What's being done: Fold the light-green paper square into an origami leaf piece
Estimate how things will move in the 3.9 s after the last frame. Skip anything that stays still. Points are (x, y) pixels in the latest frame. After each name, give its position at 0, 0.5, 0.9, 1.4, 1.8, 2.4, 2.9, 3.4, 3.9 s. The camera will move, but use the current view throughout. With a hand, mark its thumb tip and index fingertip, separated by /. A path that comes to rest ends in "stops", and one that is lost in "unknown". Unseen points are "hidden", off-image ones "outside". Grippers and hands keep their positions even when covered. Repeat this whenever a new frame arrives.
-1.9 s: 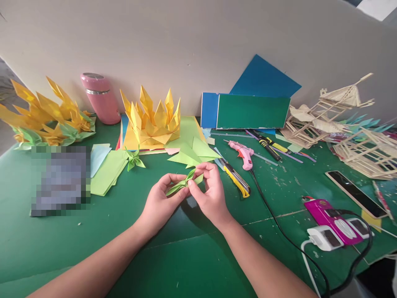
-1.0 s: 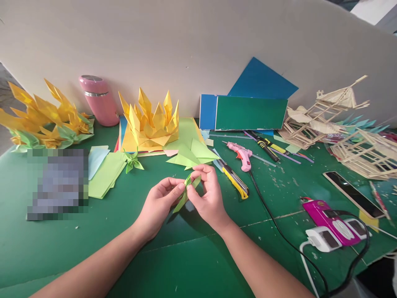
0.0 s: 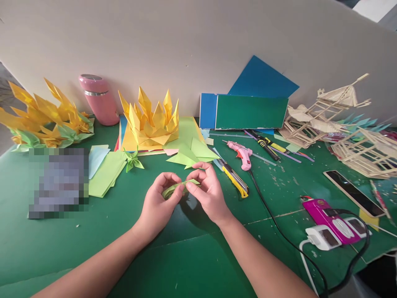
light-green origami leaf piece: (181, 185) (178, 181) (179, 179) (179, 179) (180, 178) (174, 179) (172, 179) (179, 179) (179, 179)
left hand: (187, 185)/(178, 184) (186, 184)/(175, 176) (184, 181)/(173, 176) (185, 186)/(174, 177) (184, 183)/(173, 176) (181, 184)/(169, 176) (178, 182)/(169, 179) (183, 181)/(174, 179) (185, 182)/(171, 181)
right hand: (186, 184)/(194, 170) (190, 179)/(194, 173) (186, 183)/(189, 180) (185, 183)/(187, 181) (186, 184)/(184, 181) (181, 186)/(176, 183) (181, 187)/(174, 184) (190, 176)/(186, 185) (183, 184)/(191, 179)

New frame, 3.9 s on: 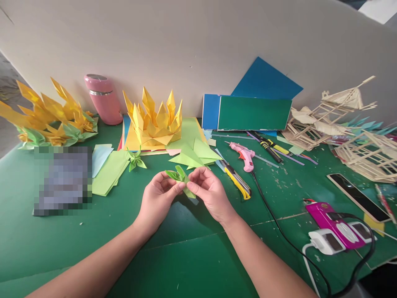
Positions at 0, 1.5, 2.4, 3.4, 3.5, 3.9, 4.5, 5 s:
left hand: (187, 182)/(173, 180) (182, 179)/(165, 173) (189, 187)/(175, 179) (186, 181)/(182, 171) (186, 181)/(182, 172) (186, 182)/(178, 175) stops
right hand: (186, 184)/(194, 179) (181, 190)/(190, 180) (187, 184)/(184, 172) (191, 180)/(188, 183) stops

